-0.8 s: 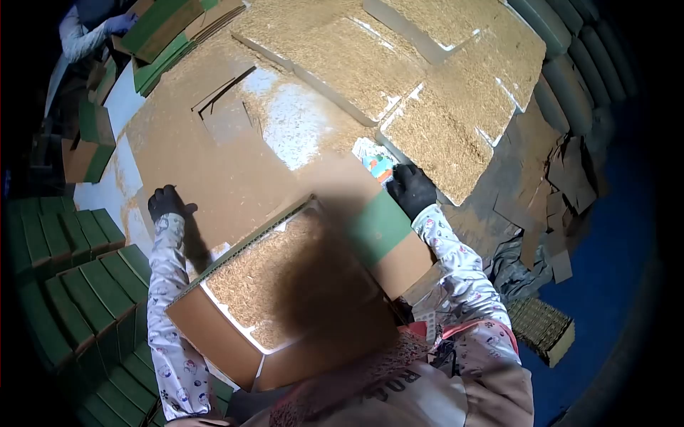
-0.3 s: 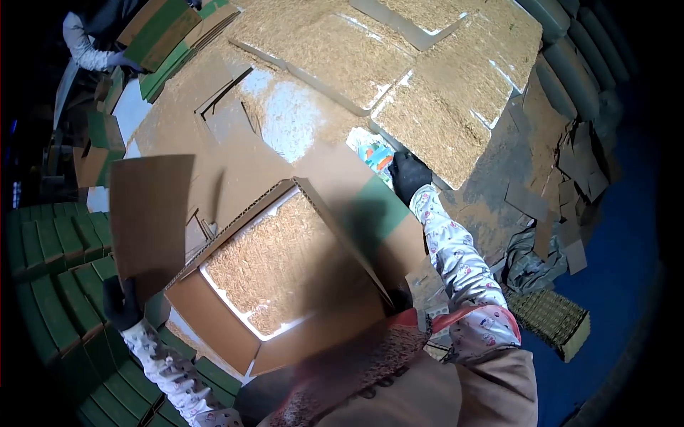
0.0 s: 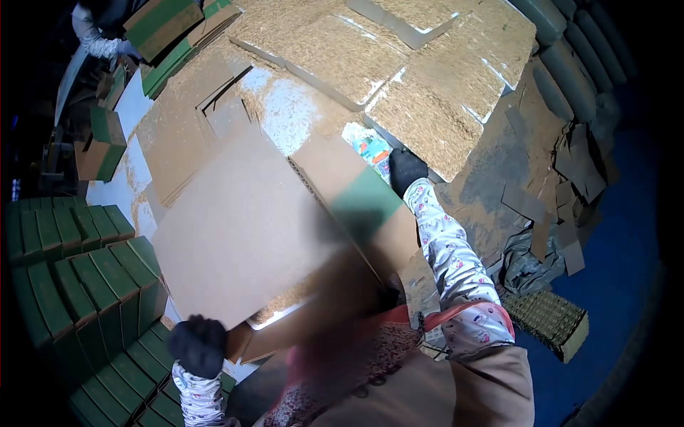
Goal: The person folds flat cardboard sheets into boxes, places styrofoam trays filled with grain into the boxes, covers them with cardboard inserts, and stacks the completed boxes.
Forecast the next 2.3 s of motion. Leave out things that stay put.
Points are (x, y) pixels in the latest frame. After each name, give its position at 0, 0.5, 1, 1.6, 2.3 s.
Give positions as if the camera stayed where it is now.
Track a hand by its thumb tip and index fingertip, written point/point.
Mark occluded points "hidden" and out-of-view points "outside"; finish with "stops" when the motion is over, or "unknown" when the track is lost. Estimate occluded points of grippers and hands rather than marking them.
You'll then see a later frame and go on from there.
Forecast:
plain cardboard insert sheet: (244, 230) (268, 263) (261, 271) (266, 268) (235, 299)
small printed leaflet with white back: (371, 148) (375, 157) (371, 153) (369, 151) (248, 285)
open brown and green cardboard box: (305, 265) (305, 265) (305, 265) (305, 265) (241, 291)
left hand: (213, 330)/(209, 325) (263, 333)/(269, 316) (253, 327)/(247, 283) (256, 325)/(248, 281) (180, 328)/(159, 309)
right hand: (392, 162)/(399, 160) (389, 180)/(396, 171) (384, 178)/(393, 158) (372, 167)/(377, 161) (325, 285)/(298, 265)

